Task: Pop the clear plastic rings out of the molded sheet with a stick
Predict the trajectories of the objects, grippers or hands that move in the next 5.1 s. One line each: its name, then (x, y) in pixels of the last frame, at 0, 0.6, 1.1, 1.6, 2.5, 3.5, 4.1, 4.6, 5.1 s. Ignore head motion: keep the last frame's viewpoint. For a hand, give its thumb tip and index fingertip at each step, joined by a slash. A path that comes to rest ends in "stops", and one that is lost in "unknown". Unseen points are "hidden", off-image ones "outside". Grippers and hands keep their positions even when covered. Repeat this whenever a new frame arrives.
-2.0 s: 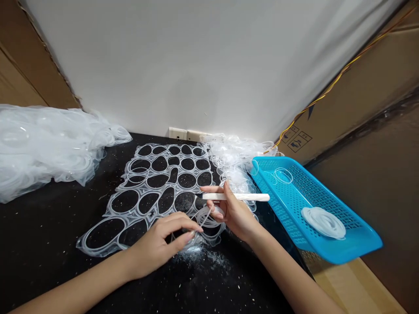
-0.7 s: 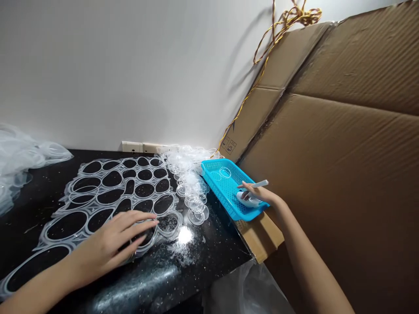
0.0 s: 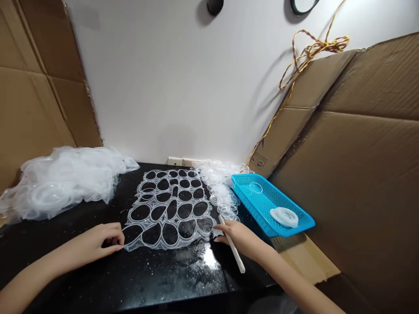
white stick tool: (232, 244) (211, 168) (204, 193) (191, 192) (161, 191) (141, 95) outside outside (276, 53)
emptied plastic sheet with holes: (170, 208) (171, 179) (171, 184) (223, 142) (213, 168) hidden hidden hidden hidden
molded sheet of clear rings: hidden hidden hidden hidden hidden (107, 141) (200, 147) (218, 116) (191, 185)
left hand: (124, 244)/(120, 250) (141, 162)/(141, 160) (144, 192)/(145, 188) (209, 136)/(208, 133) (58, 182)/(54, 181) (44, 192)/(43, 192) (129, 181)/(132, 170) (183, 170)/(183, 165) (139, 106)/(147, 118)
right hand: (216, 238)/(213, 230) (204, 170)/(201, 169) (200, 188)/(200, 183) (241, 135)/(242, 134) (153, 188)/(154, 184) (132, 88)/(134, 93) (197, 22)/(199, 31) outside (256, 66)/(259, 71)

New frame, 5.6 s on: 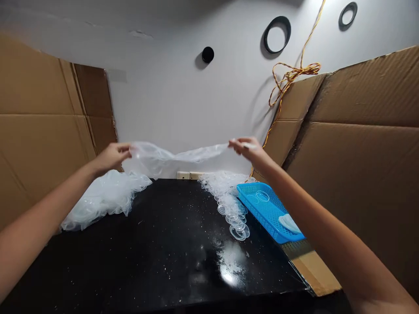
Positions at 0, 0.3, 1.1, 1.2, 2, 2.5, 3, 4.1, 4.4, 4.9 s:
white stick tool: (245, 145) (250, 241) (226, 223) (222, 226) (227, 224) (237, 210) (243, 220) (248, 248) (251, 254) (242, 270)
molded sheet of clear rings: (180, 158) (175, 225) (176, 230) (175, 230) (188, 225) (187, 216) (184, 220) (183, 219) (182, 220) (180, 222)
left hand: (139, 151)/(141, 153) (125, 242)/(132, 239) (155, 194)/(154, 192) (154, 195)/(153, 191) unknown
right hand: (229, 142)/(229, 151) (229, 232)/(237, 244) (218, 213)/(220, 219) (213, 219)/(216, 220) (219, 217)/(220, 219) (228, 199)/(225, 198) (223, 220)/(218, 221) (229, 248)/(223, 251) (229, 254)/(223, 253) (225, 253)/(218, 243)

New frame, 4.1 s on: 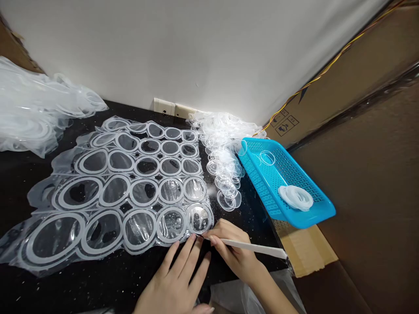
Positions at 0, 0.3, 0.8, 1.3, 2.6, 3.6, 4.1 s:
white stick tool: (244, 246) (246, 254) (225, 270) (239, 174) (223, 292) (273, 186) (273, 180)
molded sheet of clear rings: (134, 189) (132, 190) (128, 192) (121, 195) (127, 196) (117, 196) (120, 194)
clear plastic disc: (200, 217) (200, 217) (197, 219) (223, 173) hidden hidden hidden
clear plastic ring: hidden hidden hidden (198, 220) (196, 219) (225, 182) (249, 185)
left hand: (216, 302)/(210, 253) (218, 302)/(210, 254) (214, 301)/(207, 255) (214, 296)/(210, 254) (206, 285)/(206, 259) (210, 301)/(212, 259) (210, 299)/(212, 260)
right hand: (212, 237)/(201, 239) (210, 241)/(200, 240) (204, 235)/(196, 223) (226, 168)/(220, 165) (197, 255)/(188, 242) (251, 169)/(242, 161) (272, 166)/(253, 162)

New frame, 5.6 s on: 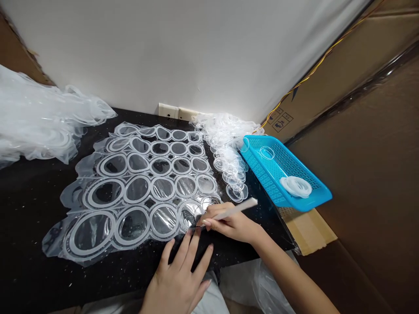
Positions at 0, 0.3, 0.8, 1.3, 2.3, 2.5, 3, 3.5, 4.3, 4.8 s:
white stick tool: (229, 212) (236, 220) (237, 234) (220, 252) (239, 186) (240, 184) (231, 207) (212, 231) (238, 197) (268, 190)
clear plastic disc: (190, 215) (190, 215) (190, 215) (189, 213) (199, 184) (202, 184) (189, 216) (188, 214) (222, 180) hidden
left hand: (215, 276)/(212, 245) (216, 275)/(213, 245) (214, 275)/(212, 246) (212, 275)/(212, 247) (212, 272)/(213, 245) stops
right hand: (206, 224)/(198, 229) (211, 227)/(202, 233) (206, 235)/(196, 234) (198, 232)/(185, 217) (217, 177)/(209, 170) (220, 174)/(212, 172) (209, 193)/(200, 191) (193, 219)/(194, 219) (225, 179)/(224, 181) (254, 168)/(247, 162)

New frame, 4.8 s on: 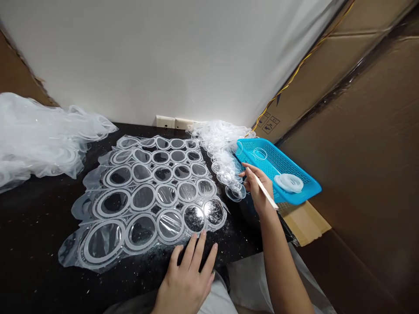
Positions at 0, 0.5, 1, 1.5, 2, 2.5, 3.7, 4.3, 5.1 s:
white stick tool: (262, 188) (229, 212) (227, 211) (228, 213) (238, 267) (224, 223) (241, 201) (250, 210) (207, 224)
clear plastic ring: (194, 217) (194, 217) (194, 217) (194, 217) (194, 217) (196, 214) (211, 213) (216, 209) hidden
left hand: (218, 267)/(217, 244) (217, 264)/(216, 245) (215, 264)/(216, 245) (215, 263)/(216, 245) (211, 264)/(213, 250) (213, 264)/(215, 244) (189, 231)/(192, 215) (186, 258)/(192, 232) (177, 280)/(182, 253)
right hand: (248, 168)/(242, 163) (204, 220)/(202, 218) (204, 222)/(208, 229) (205, 221)/(211, 229) (202, 242)/(192, 233) (201, 206)/(189, 195) (221, 191)/(207, 194) (230, 195)/(213, 187) (177, 236)/(171, 238)

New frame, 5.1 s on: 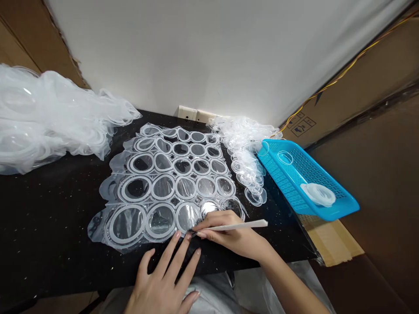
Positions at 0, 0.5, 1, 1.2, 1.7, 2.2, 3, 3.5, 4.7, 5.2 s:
white stick tool: (230, 227) (230, 231) (228, 251) (241, 216) (244, 202) (247, 216) (207, 283) (219, 240) (281, 172) (306, 174)
molded sheet of clear rings: (172, 185) (172, 185) (172, 186) (172, 185) (173, 186) (172, 185) (172, 185) (172, 184) (176, 185) (184, 184)
clear plastic ring: (188, 217) (188, 217) (188, 219) (190, 213) (190, 214) (188, 220) (186, 216) (188, 218) (222, 188) (263, 172)
left hand: (194, 277)/(200, 250) (203, 284)/(200, 254) (190, 279)/(200, 255) (188, 278)/(199, 254) (187, 278)/(200, 253) (196, 286)/(200, 254) (198, 285)/(197, 259) (191, 285)/(199, 255) (194, 285)/(201, 253) (192, 286)/(201, 257)
right hand: (200, 234)/(191, 234) (198, 236)/(189, 236) (199, 223)/(187, 210) (211, 193)/(200, 184) (225, 182)/(218, 175) (211, 212)/(202, 212) (186, 244)/(176, 228) (196, 211)/(184, 200) (253, 155)/(242, 158) (273, 149)/(258, 149)

